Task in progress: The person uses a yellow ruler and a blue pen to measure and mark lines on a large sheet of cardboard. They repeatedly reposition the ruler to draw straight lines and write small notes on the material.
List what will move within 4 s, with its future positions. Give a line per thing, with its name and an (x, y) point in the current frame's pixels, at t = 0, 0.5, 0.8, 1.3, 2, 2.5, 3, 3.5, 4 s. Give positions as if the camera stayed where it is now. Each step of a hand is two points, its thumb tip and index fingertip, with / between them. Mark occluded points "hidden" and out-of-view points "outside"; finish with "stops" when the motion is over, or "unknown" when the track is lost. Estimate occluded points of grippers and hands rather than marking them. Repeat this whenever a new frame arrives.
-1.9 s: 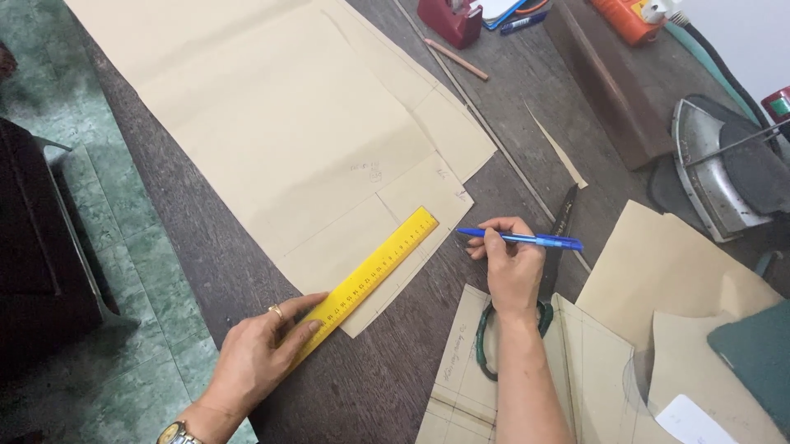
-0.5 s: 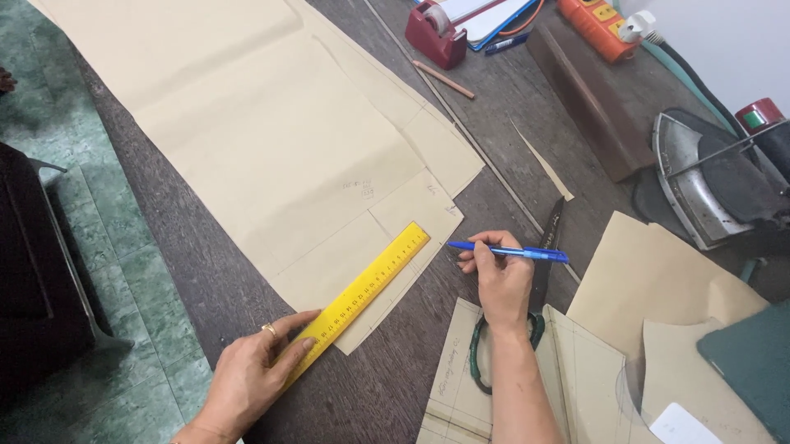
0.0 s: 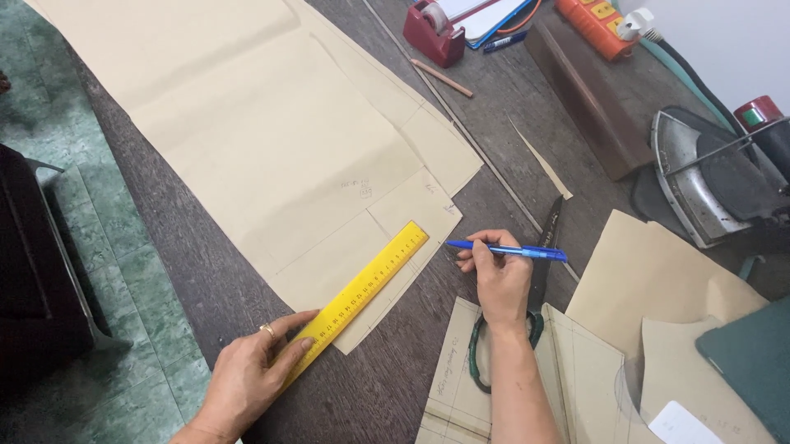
yellow ruler: (351, 300) (350, 300) (348, 303) (334, 312) (325, 314) (327, 310) (340, 311) (342, 313) (300, 216)
blue ballpoint pen: (507, 249) (509, 251) (493, 252) (484, 251) (486, 246) (487, 243) (490, 244) stops
left hand: (306, 340)/(317, 316) (305, 340)/(316, 315) (304, 342)/(315, 318) (295, 341)/(311, 323) (291, 339)/(305, 323) (290, 335)/(304, 325) (300, 339)/(312, 326) (289, 344)/(312, 332) (261, 244)/(280, 235)
right hand: (479, 242)/(471, 241) (479, 239)/(473, 234) (485, 237)/(473, 222) (479, 240)/(470, 230) (481, 238)/(474, 227) stops

